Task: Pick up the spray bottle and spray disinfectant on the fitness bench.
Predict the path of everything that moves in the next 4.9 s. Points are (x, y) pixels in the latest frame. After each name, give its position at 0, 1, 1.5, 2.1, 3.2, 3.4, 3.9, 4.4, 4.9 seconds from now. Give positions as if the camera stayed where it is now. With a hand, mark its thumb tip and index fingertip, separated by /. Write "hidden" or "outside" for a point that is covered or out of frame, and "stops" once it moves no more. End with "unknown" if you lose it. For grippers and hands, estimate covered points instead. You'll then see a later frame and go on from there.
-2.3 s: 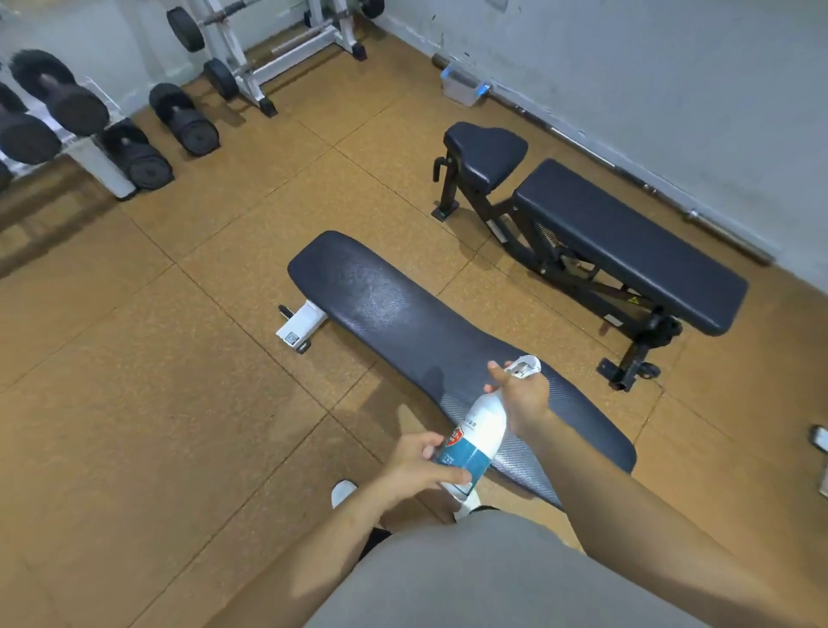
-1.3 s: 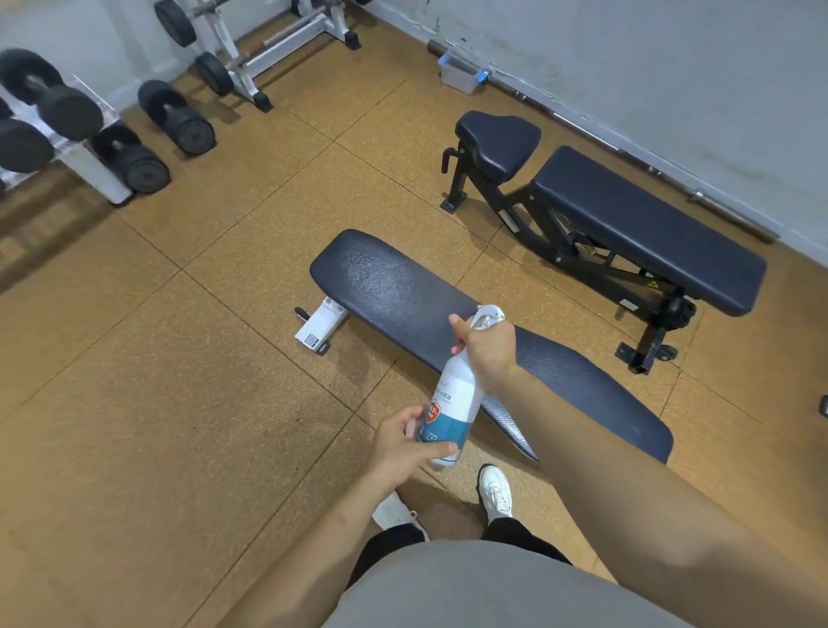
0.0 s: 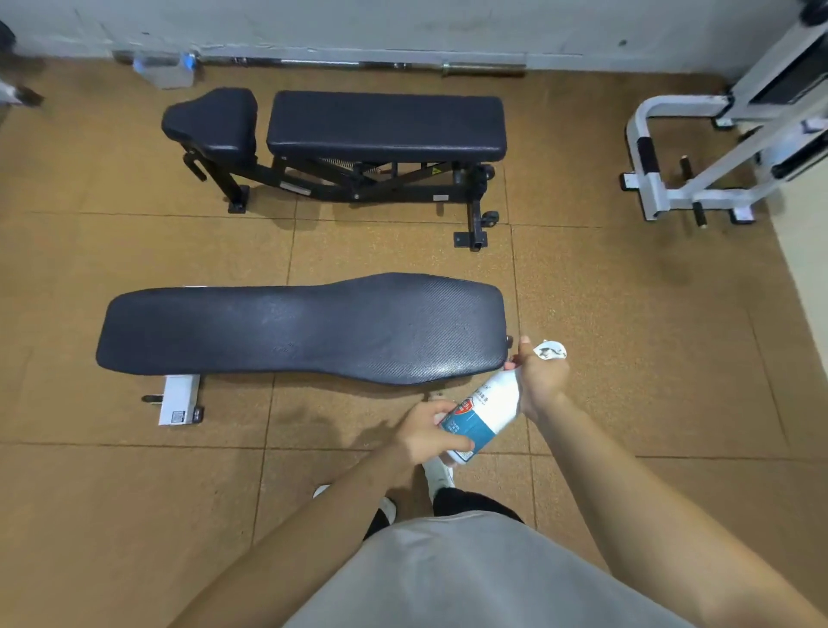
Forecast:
white spray bottle with teal label: (490, 407) (291, 432) (173, 455) (68, 403) outside outside outside outside outside
pink rag: hidden (286, 515) (175, 537) hidden hidden hidden hidden hidden hidden
left hand: (468, 452)/(467, 419) (292, 498)/(284, 471) (181, 514)/(172, 489) (66, 465)/(60, 444) outside outside outside outside outside
right hand: (519, 342)/(523, 358) (276, 369)/(294, 360) (154, 398)/(171, 381) (60, 354)/(75, 355) outside outside outside outside outside

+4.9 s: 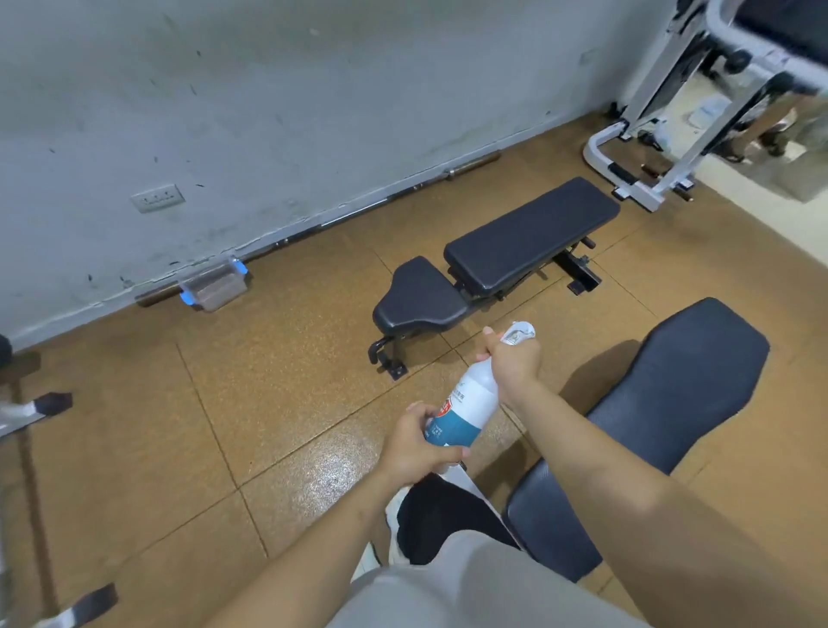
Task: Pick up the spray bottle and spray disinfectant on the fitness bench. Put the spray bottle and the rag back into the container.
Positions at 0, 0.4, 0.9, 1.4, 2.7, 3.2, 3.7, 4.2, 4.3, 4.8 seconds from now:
white spray bottle with teal label: (474, 395) (460, 313) (479, 261) (500, 232) (262, 151) (167, 150) (149, 140) (173, 211) (179, 224) (199, 259)
pink rag: hidden hidden hidden hidden hidden hidden (144, 200) (145, 251) (155, 257) (179, 279)
left hand: (467, 458)/(443, 421) (449, 369)/(432, 348) (461, 306)/(446, 296) (480, 271)/(468, 263) (262, 192)/(258, 187) (179, 199)/(172, 198) (133, 200)/(128, 193) (148, 250)/(147, 249) (150, 259)/(151, 259) (179, 279)/(176, 279)
right hand: (487, 331)/(497, 340) (471, 276)/(478, 289) (490, 242)/(495, 252) (511, 225)/(519, 228) (292, 127)/(295, 144) (196, 134)/(200, 146) (161, 144)/(167, 146) (189, 210)/(189, 209) (193, 222)/(193, 220) (209, 257)/(211, 258)

